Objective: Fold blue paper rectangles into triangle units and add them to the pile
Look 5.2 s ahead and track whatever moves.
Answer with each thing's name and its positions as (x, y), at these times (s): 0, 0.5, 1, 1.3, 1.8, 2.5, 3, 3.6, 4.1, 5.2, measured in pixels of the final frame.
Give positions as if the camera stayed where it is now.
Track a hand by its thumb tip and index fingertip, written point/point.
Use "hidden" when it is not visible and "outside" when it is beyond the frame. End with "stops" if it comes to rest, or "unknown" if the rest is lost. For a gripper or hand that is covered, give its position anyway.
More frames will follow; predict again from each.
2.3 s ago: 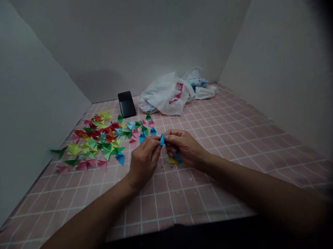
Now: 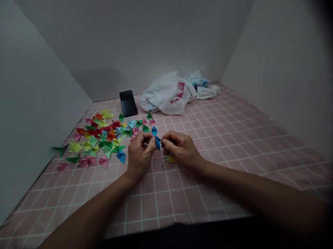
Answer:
blue folded origami paper: (158, 143) (161, 144) (161, 146) (162, 144) (160, 141) (159, 142) (164, 133) (162, 137) (164, 138) (160, 139)
left hand: (155, 137)/(154, 139) (157, 141)/(159, 143) (158, 141)/(159, 142) (157, 141)/(159, 143) (152, 138)/(154, 139) (152, 137)/(153, 139) (158, 138)/(151, 132) (160, 142)/(158, 139) (158, 143)/(157, 143) (158, 138)/(157, 137)
right hand: (162, 141)/(163, 146) (162, 142)/(164, 147) (162, 143)/(164, 148) (162, 143)/(164, 146) (164, 141)/(166, 145) (160, 147)/(155, 146) (163, 138)/(163, 135) (159, 142)/(161, 138) (160, 141)/(162, 139) (159, 141)/(159, 140)

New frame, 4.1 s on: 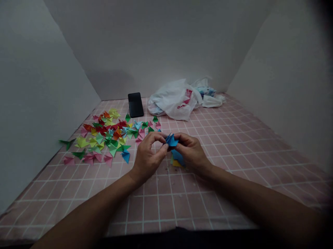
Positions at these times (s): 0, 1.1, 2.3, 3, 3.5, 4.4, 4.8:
left hand: (166, 145)/(165, 145) (165, 140)/(164, 139) (169, 146)/(167, 143) (165, 146)/(168, 141) (166, 145)/(166, 143) (166, 141)/(164, 144) (165, 141)/(161, 137)
right hand: (168, 143)/(170, 142) (168, 143)/(166, 142) (168, 140)/(170, 145) (169, 144)/(170, 137) (173, 139)/(174, 141) (174, 136)/(175, 137) (174, 137)/(175, 138)

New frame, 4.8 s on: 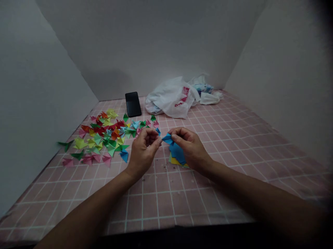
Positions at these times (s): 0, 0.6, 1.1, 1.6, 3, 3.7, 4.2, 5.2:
left hand: (162, 139)/(157, 135) (166, 144)/(164, 148) (164, 138)/(160, 140) (165, 138)/(160, 139) (161, 135)/(158, 137) (165, 140)/(162, 141) stops
right hand: (171, 135)/(172, 136) (168, 140)/(170, 144) (165, 142)/(166, 133) (169, 140)/(163, 142) (165, 145)/(163, 147) (169, 142)/(168, 145) (167, 143)/(168, 146) (168, 137)/(170, 143)

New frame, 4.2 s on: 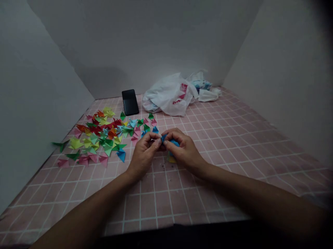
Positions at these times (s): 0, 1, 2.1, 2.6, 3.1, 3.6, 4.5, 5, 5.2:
blue folded origami paper: (163, 140) (164, 143) (166, 150) (163, 149) (164, 149) (164, 147) (159, 140) (164, 139) (164, 139)
left hand: (163, 139)/(160, 140) (164, 141)/(161, 141) (169, 145)/(166, 147) (165, 139)/(162, 146) (161, 140)/(162, 145) (160, 139)/(159, 144) (155, 135)/(153, 140) (158, 138)/(155, 142) (160, 137)/(156, 143)
right hand: (164, 142)/(166, 145) (166, 136)/(168, 142) (163, 145)/(170, 145) (160, 145)/(166, 142) (163, 148)/(166, 141) (162, 142)/(167, 141) (164, 142)/(165, 146) (165, 142)/(168, 139) (166, 141)/(167, 136)

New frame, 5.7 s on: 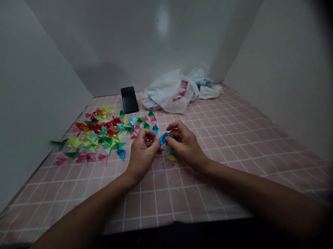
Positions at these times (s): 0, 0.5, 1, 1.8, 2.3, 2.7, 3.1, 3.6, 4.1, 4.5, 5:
left hand: (162, 138)/(154, 138) (165, 142)/(160, 136) (163, 139)/(157, 134) (164, 138)/(161, 134) (165, 137)/(163, 139) (165, 136)/(162, 140) (166, 136)/(163, 142) stops
right hand: (166, 138)/(167, 132) (170, 139)/(169, 137) (169, 137)/(167, 134) (166, 139)/(169, 142) (163, 138)/(166, 141) (163, 139)/(166, 142) (162, 140)/(167, 143) (161, 138)/(165, 143) stops

